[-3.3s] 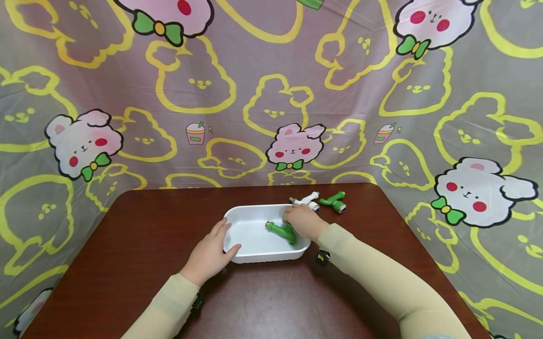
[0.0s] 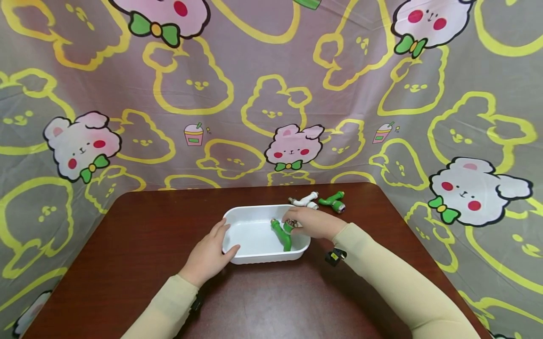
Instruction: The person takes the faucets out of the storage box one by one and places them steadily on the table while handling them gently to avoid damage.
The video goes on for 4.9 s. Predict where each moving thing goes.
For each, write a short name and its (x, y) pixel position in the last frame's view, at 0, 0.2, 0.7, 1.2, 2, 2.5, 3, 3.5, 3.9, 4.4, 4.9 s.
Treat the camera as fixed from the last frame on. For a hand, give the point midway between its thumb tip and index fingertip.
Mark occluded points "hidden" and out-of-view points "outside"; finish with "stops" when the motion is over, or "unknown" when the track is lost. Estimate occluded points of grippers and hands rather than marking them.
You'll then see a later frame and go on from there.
green faucet with chrome knob: (283, 233) (283, 231) (282, 223) (284, 215) (298, 203) (310, 200) (320, 206) (321, 209) (322, 214) (322, 217) (321, 219)
right hand: (287, 231) (285, 230) (284, 226) (287, 219) (303, 207) (314, 205) (323, 209) (326, 212) (326, 216) (324, 219) (324, 221)

